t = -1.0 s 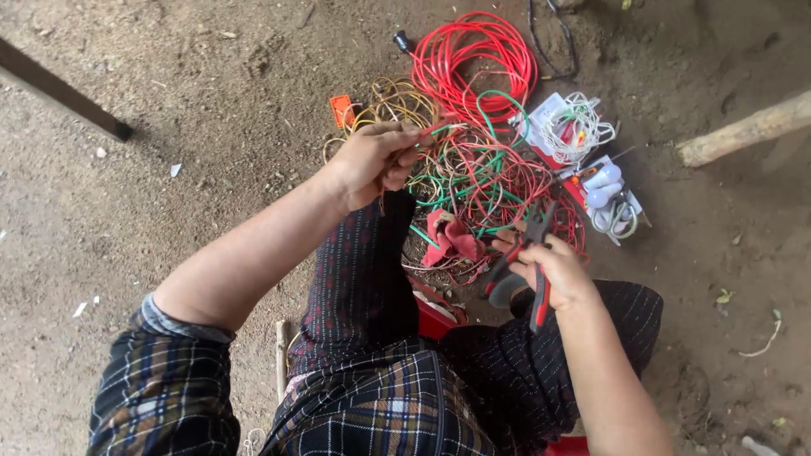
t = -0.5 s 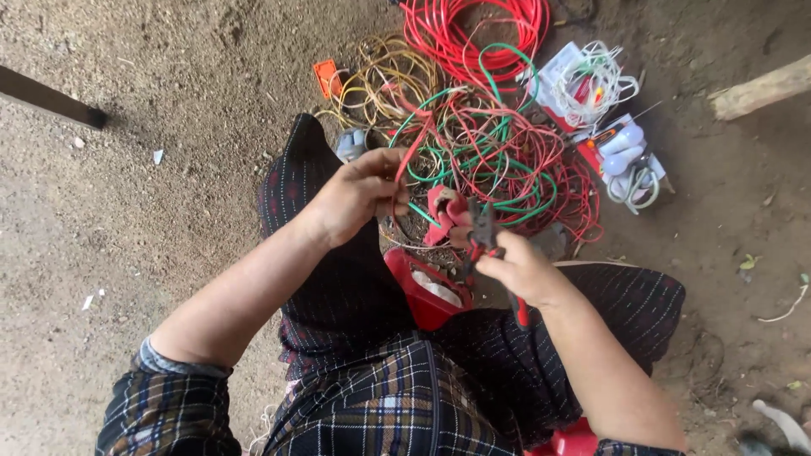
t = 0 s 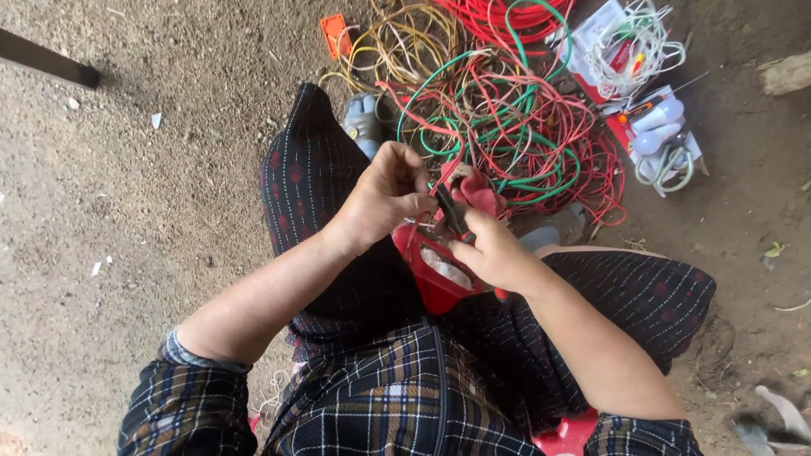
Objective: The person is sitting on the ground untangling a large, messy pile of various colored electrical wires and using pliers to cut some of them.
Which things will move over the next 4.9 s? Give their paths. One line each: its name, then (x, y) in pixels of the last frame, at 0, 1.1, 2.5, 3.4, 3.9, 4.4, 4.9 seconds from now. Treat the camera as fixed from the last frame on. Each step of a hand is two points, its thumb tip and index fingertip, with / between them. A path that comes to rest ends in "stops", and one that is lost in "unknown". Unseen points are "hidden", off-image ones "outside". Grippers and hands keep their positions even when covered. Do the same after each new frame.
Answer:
pliers with red and gray handles: (459, 224) (433, 252) (428, 251) (433, 234) (441, 242) (462, 249) (513, 228)
red electrical wire: (433, 193) (415, 247) (371, 283) (405, 230) (384, 242) (388, 255) (414, 266)
left hand: (433, 202)/(423, 161) (415, 252)/(404, 262) (303, 342)/(288, 359) (401, 250)/(407, 237) (343, 259)/(352, 277) (309, 289)/(322, 294) (274, 286)/(282, 273)
right hand: (444, 249)/(440, 230) (430, 271)/(419, 267) (433, 262)/(416, 257) (414, 246)/(419, 244) (428, 257)/(414, 249) (455, 258)/(446, 247) (499, 232)/(490, 200)

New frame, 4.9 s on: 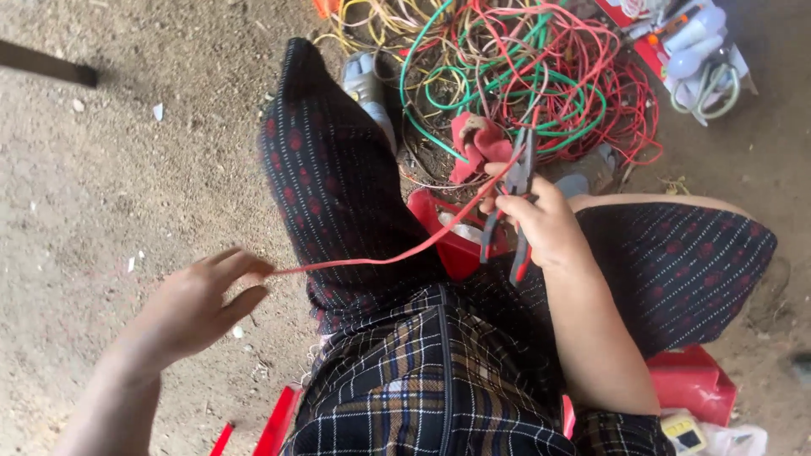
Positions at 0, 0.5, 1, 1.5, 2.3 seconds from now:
pliers with red and gray handles: (516, 196) (515, 189) (494, 206) (529, 193) (492, 219)
red electrical wire: (408, 252) (437, 216) (446, 207) (437, 226) (456, 208)
left hand: (264, 292)/(272, 276) (383, 245)/(389, 237) (407, 246)/(420, 228) (344, 274)/(363, 280) (406, 228)/(416, 229)
right hand: (500, 202)/(487, 167) (491, 190)/(490, 162) (462, 216)/(456, 197) (502, 187)/(501, 172) (454, 224)/(456, 212)

